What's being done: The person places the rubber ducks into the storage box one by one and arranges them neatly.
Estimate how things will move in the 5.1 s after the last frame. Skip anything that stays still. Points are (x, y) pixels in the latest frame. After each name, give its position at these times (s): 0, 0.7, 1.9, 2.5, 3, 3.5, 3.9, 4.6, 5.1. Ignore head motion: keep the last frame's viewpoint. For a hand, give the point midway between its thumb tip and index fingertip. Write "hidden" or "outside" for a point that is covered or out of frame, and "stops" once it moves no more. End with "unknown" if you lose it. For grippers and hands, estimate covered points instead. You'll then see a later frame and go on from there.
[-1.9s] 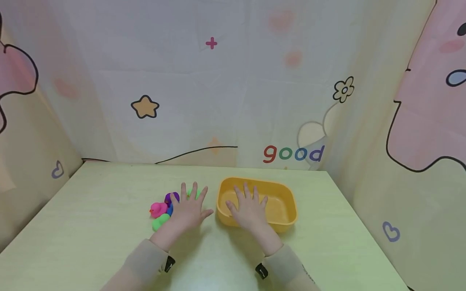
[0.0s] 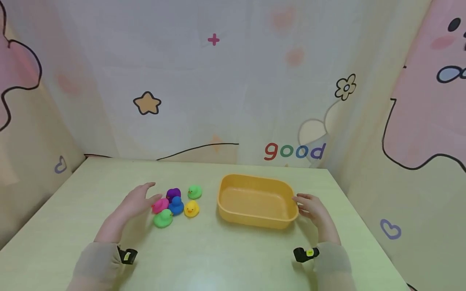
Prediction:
yellow plastic storage box: (258, 200) (254, 202) (245, 203) stops
pink rubber duck: (160, 206) (160, 206) (160, 205) (152, 196) (163, 186) (191, 180) (225, 182) (257, 188) (268, 195)
left hand: (166, 187) (166, 198) (169, 201) (164, 192) (174, 183) (200, 178) (232, 180) (261, 185) (271, 194)
right hand: (293, 193) (288, 194) (280, 193) stops

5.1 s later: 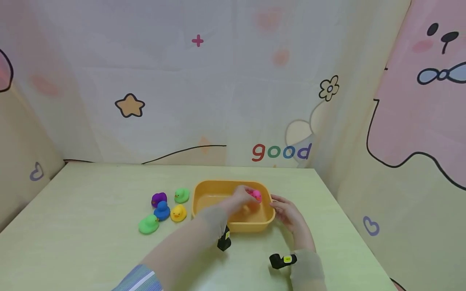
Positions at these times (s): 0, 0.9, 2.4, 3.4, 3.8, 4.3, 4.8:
purple rubber duck: (159, 199) (159, 199) (159, 199) (159, 198) (158, 198) (151, 192) (156, 186)
left hand: (259, 195) (255, 199) (162, 185) (167, 197) (167, 196) (161, 190) (166, 182)

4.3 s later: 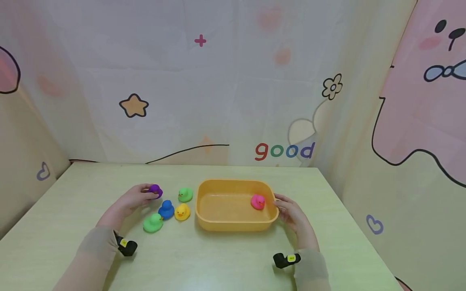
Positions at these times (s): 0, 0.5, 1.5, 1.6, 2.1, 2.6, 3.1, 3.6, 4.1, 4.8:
purple rubber duck: (155, 192) (160, 185) (206, 185) (212, 185) (235, 190) (243, 195) (244, 202) stops
left hand: (165, 189) (169, 181) (212, 182) (217, 182) (239, 188) (248, 193) (248, 200) (245, 197) (224, 191) (177, 193)

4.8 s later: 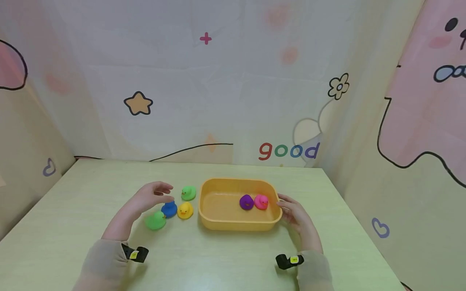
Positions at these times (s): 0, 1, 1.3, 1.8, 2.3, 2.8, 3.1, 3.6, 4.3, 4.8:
green rubber duck: (155, 221) (156, 221) (157, 220) (151, 211) (152, 203) (153, 202) (153, 201) (154, 201) (150, 195) (153, 189)
left hand: (180, 191) (168, 215) (168, 216) (163, 206) (163, 198) (162, 198) (162, 199) (163, 198) (160, 191) (166, 185)

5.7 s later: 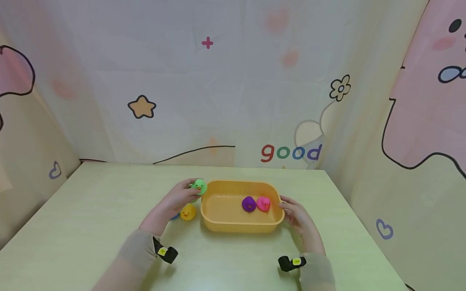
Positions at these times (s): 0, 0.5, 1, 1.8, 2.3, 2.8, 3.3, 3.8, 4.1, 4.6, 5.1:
green rubber duck: (199, 187) (225, 187) (235, 194) (235, 203) stops
blue rubber duck: (175, 217) (175, 217) (175, 217) (175, 217) (175, 217) (175, 217) (175, 217) (175, 217) (172, 209) (171, 209) (168, 206)
left hand: (206, 182) (229, 184) (239, 191) (239, 200) (232, 195) (210, 185) (189, 190) (183, 199) (180, 202) stops

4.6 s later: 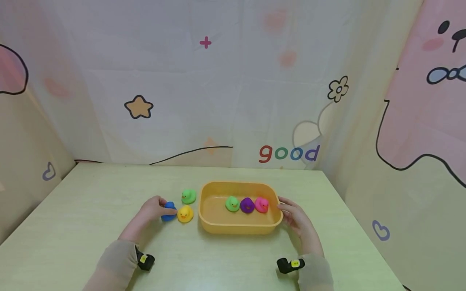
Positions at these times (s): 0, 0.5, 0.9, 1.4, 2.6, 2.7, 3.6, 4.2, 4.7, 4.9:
blue rubber duck: (169, 212) (166, 209) (164, 207) (164, 207) (166, 205) (164, 203) (168, 191) (194, 177) (230, 185) (241, 191)
left hand: (177, 205) (175, 202) (173, 201) (172, 202) (175, 203) (175, 201) (177, 186) (200, 174) (233, 183) (243, 189)

